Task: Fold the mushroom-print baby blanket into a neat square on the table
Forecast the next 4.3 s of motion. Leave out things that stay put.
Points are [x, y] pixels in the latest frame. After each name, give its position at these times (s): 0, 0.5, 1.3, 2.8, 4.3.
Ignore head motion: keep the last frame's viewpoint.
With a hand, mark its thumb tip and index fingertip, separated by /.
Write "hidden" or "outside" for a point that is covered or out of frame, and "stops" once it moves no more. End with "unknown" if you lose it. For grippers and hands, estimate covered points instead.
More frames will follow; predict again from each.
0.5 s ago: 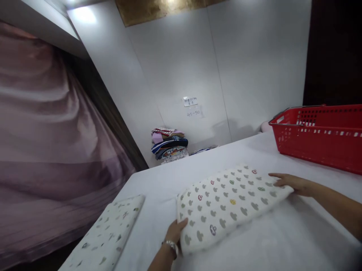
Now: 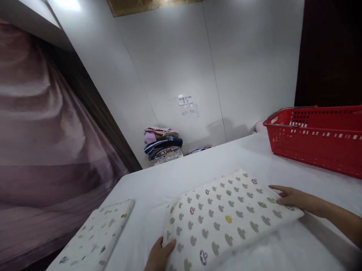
left hand: [173, 240]/[171, 238] [186, 210]/[176, 201] [195, 193]/[197, 193] [197, 198]/[200, 198] [199, 193]/[198, 195]
right hand: [278, 199]/[267, 187] [236, 186]/[235, 176] [222, 179]/[223, 183] stops

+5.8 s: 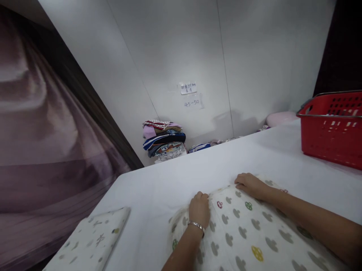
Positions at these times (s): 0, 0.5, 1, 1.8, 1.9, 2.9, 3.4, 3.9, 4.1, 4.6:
white mushroom-print baby blanket: [249, 239] [249, 239] [250, 240] [249, 239] [249, 240] [254, 246] [252, 251] [241, 270] [240, 264] [239, 261]
left hand: [205, 201]/[209, 200] [209, 211]/[213, 212] [209, 211]/[213, 212] [212, 208]/[214, 197] [219, 216]/[217, 199] [201, 241]/[187, 219] outside/[177, 263] outside outside outside
right hand: [238, 185]/[236, 187] [249, 188]/[248, 191] [247, 187]/[247, 189] [241, 192]/[233, 183] [239, 203]/[230, 188] [245, 229]/[235, 206] [244, 262]/[230, 234] unknown

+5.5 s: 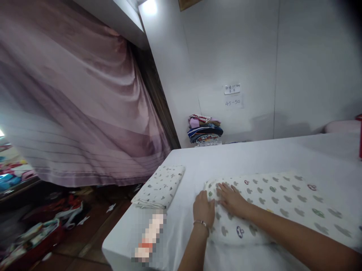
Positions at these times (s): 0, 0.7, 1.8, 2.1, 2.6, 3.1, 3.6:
white mushroom-print baby blanket: [270, 208] [269, 207] [262, 203] [261, 203] [263, 205] [265, 207] [267, 207]
left hand: [212, 202]/[206, 193] [218, 204]/[210, 193] [217, 203]/[209, 192] [217, 204]/[209, 192] [219, 198]/[212, 188] [221, 187]/[213, 179] [222, 185]/[213, 178]
right hand: [220, 200]/[216, 189] [221, 197]/[218, 185] [298, 172]/[297, 174] [297, 171]/[297, 175] [288, 172]/[286, 166] [277, 179]/[277, 171] [290, 184]/[289, 176]

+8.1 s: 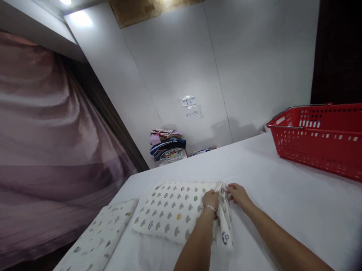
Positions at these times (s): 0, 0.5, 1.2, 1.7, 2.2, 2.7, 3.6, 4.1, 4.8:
left hand: [216, 193]/[219, 197] [220, 195]/[221, 195] [222, 188]/[223, 186] [220, 184]/[220, 183] [220, 181]/[221, 181] [220, 183]/[223, 182] [191, 200]/[190, 195] [135, 226]/[135, 229] unknown
right hand: [226, 187]/[226, 187] [227, 194]/[228, 197] [226, 185]/[222, 186] [225, 184]/[222, 182] [225, 185]/[223, 182] [225, 184]/[223, 183] [225, 189]/[223, 187] stops

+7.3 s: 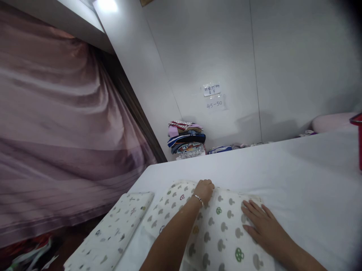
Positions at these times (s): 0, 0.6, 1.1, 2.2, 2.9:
left hand: [211, 190]/[213, 190] [217, 190]/[218, 188] [219, 193]/[220, 190] [225, 195]/[223, 190] [232, 194]/[230, 192]

